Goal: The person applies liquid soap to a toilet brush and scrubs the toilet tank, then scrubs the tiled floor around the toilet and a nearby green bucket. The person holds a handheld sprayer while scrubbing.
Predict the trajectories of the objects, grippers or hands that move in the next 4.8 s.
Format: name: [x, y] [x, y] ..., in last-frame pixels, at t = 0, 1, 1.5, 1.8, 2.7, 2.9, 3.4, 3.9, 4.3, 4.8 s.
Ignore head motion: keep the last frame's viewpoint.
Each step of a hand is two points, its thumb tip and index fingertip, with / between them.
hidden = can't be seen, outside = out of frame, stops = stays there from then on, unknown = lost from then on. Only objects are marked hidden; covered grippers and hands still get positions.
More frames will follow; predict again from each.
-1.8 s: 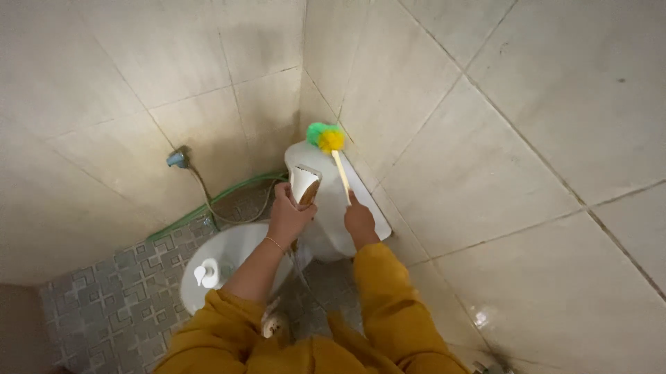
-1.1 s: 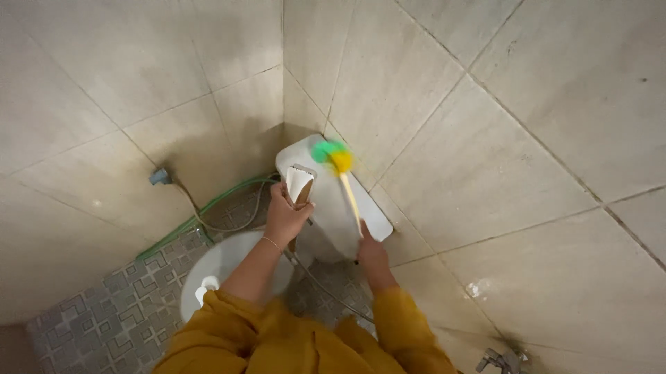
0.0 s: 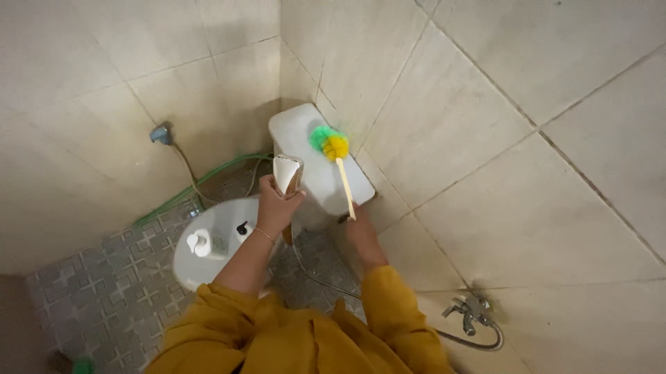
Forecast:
green and yellow toilet brush: [339, 161] [361, 221] [328, 179] [297, 148] [312, 119] [330, 134] [332, 134] [371, 195] [354, 166] [369, 221]
handheld shower sprayer with hose: [287, 177] [292, 214] [265, 187] [253, 165] [250, 146] [255, 144] [270, 140] [300, 156] [320, 173] [325, 190]
left hand: [304, 193]/[275, 178] [313, 231]/[277, 218] [282, 204]/[252, 192] [269, 179]/[238, 169] [265, 159]/[236, 152] [269, 157]/[244, 150] [284, 156]/[260, 146] [311, 173]/[293, 162] [332, 192]/[309, 176] [338, 211]/[312, 192]
right hand: [350, 216]/[354, 201] [391, 288]/[389, 268] [353, 239]/[351, 221] [331, 206]/[327, 188] [331, 174]/[334, 156] [344, 192]/[348, 173] [342, 193]/[348, 173] [374, 262]/[380, 251] [359, 224]/[367, 217] [384, 296]/[390, 277]

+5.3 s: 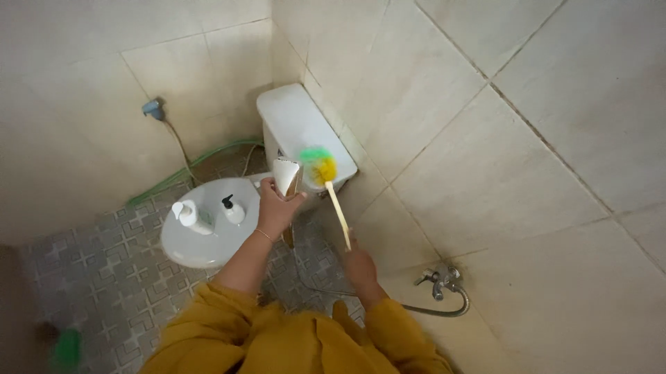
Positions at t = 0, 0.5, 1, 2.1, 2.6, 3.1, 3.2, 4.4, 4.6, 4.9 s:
green and yellow toilet brush: [329, 186] [337, 167] [345, 161] [309, 108] [353, 180] [370, 203] [371, 206] [360, 214] [367, 207] [378, 215]
handheld shower sprayer with hose: [286, 179] [268, 184] [250, 162] [250, 121] [302, 139] [330, 168] [331, 170] [324, 188] [320, 182] [332, 178]
left hand: [307, 196]/[276, 182] [285, 205]/[254, 190] [269, 176]/[239, 167] [263, 135]/[243, 124] [311, 157]/[296, 142] [339, 187]/[317, 169] [341, 191]/[318, 172] [337, 210]/[314, 188] [330, 203]/[308, 181] [339, 200]/[324, 179]
right hand: [348, 252]/[348, 242] [348, 232]/[352, 213] [359, 225]/[364, 208] [324, 167]/[328, 145] [358, 245]/[362, 231] [368, 272]/[376, 263] [370, 271]/[376, 261] [359, 264]/[361, 259] [365, 266]/[370, 258] [374, 283]/[379, 275]

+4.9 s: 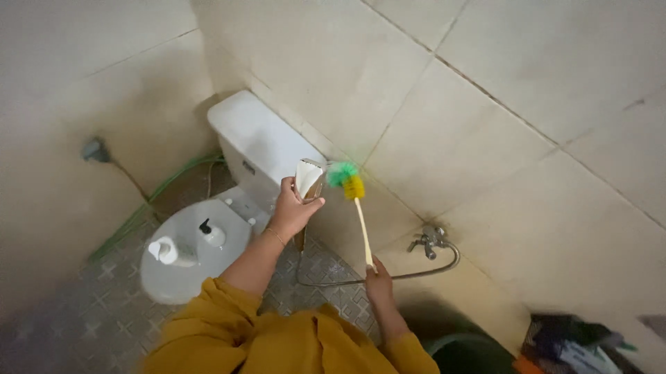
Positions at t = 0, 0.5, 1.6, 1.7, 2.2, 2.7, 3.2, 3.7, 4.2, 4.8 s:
green and yellow toilet brush: [357, 202] [381, 201] [372, 232] [379, 220] [382, 238] [401, 202] [390, 222] [388, 230] [404, 222] [415, 217]
handheld shower sprayer with hose: [309, 180] [327, 176] [322, 184] [325, 183] [351, 184] [362, 190] [361, 197] [373, 200] [377, 203] [370, 205]
left hand: [322, 199]/[301, 182] [336, 195]/[318, 173] [331, 203]/[313, 178] [333, 205]/[313, 180] [370, 212]/[346, 185] [379, 217]/[352, 189] [379, 221]/[352, 195] [381, 222]/[362, 200] [385, 225]/[366, 200] [384, 230]/[356, 201]
right hand: [370, 265]/[372, 256] [385, 286]/[389, 275] [370, 293]/[374, 286] [377, 291]/[383, 284] [383, 299]/[386, 296] [400, 293]/[403, 285] [391, 299]/[393, 295] [393, 302]/[393, 295] [399, 310]/[393, 303] [395, 307]/[401, 303]

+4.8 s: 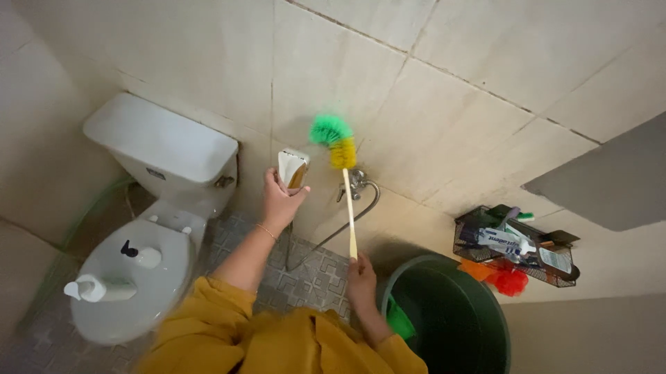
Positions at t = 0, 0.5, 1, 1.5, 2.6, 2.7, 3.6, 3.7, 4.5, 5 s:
green and yellow toilet brush: [346, 171] [333, 177] [324, 209] [329, 196] [336, 184] [335, 189] [331, 198] [335, 184] [322, 173] [314, 161]
handheld shower sprayer with hose: [292, 170] [290, 172] [277, 151] [268, 150] [272, 150] [270, 151] [284, 169] [284, 174] [262, 172] [241, 145]
left hand: [312, 189]/[280, 172] [306, 191]/[275, 174] [283, 174]/[266, 152] [270, 174]/[258, 149] [273, 175]/[264, 150] [274, 176]/[263, 151] [291, 195]/[277, 170] [291, 197]/[276, 172] [274, 194]/[251, 172] [254, 169]/[233, 145]
right hand: [352, 259]/[358, 254] [348, 257]/[354, 253] [324, 270]/[333, 271] [320, 274]/[327, 278] [321, 271]/[327, 278] [316, 274]/[322, 279] [322, 270]/[329, 274] [326, 267]/[332, 273] [330, 251]/[337, 254] [322, 244]/[328, 250]

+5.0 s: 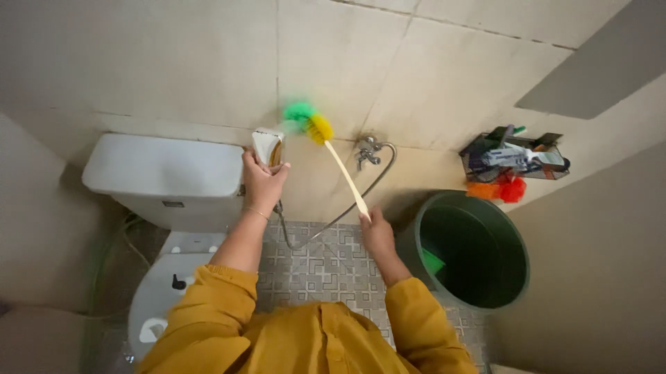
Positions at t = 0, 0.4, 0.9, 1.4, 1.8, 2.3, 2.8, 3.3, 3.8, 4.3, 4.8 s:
green and yellow toilet brush: [328, 144] [327, 167] [318, 156] [330, 156] [340, 174] [347, 187] [351, 170] [358, 231] [381, 234] [371, 262] [360, 267]
handheld shower sprayer with hose: [268, 150] [266, 147] [273, 146] [275, 144] [279, 149] [290, 160] [302, 195] [317, 225] [313, 235] [321, 244] [327, 256]
left hand: [289, 167]/[258, 153] [286, 163]/[258, 149] [293, 165]/[268, 150] [289, 161]/[264, 147] [295, 165]/[272, 151] [306, 176]/[280, 160] [321, 211]/[293, 198] [328, 237]/[302, 224] [321, 241]/[309, 227] [322, 258]/[315, 239] [326, 269]/[324, 253]
right hand: [362, 215]/[367, 219] [357, 225]/[361, 227] [350, 225]/[356, 230] [359, 228]/[365, 233] [359, 236]/[366, 240] [364, 236]/[370, 239] [370, 235]/[379, 233] [381, 288]/[382, 282] [370, 292]/[369, 290] [366, 291]/[372, 284] [368, 300]/[369, 291]

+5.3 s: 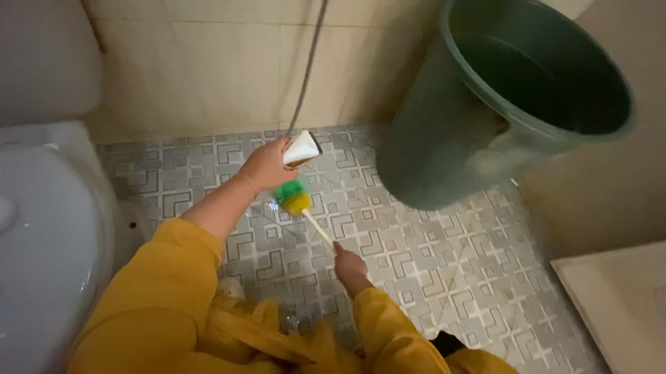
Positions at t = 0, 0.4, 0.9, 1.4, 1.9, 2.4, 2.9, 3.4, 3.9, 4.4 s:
green and yellow toilet brush: [304, 212] [382, 225] [363, 232] [333, 241] [397, 250] [412, 255] [344, 247] [411, 268] [458, 309] [403, 260]
handheld shower sprayer with hose: [300, 151] [302, 166] [346, 178] [366, 198] [370, 197] [375, 199] [405, 206] [415, 206] [444, 241] [446, 234]
left hand: [300, 171]/[289, 147] [295, 185]/[292, 155] [330, 192]/[331, 174] [350, 202]/[353, 191] [355, 208]/[359, 193] [356, 209]/[360, 194] [384, 211]/[389, 199] [395, 211]/[400, 197] [426, 249]/[436, 231] [427, 245]/[434, 225]
right hand: [339, 258]/[336, 244] [382, 272]/[387, 260] [377, 283]/[380, 270] [357, 296]/[360, 278] [390, 304]/[393, 293] [403, 310]/[412, 297] [366, 304]/[368, 289] [397, 324]/[406, 311] [432, 354]/[443, 347] [417, 321]/[420, 306]

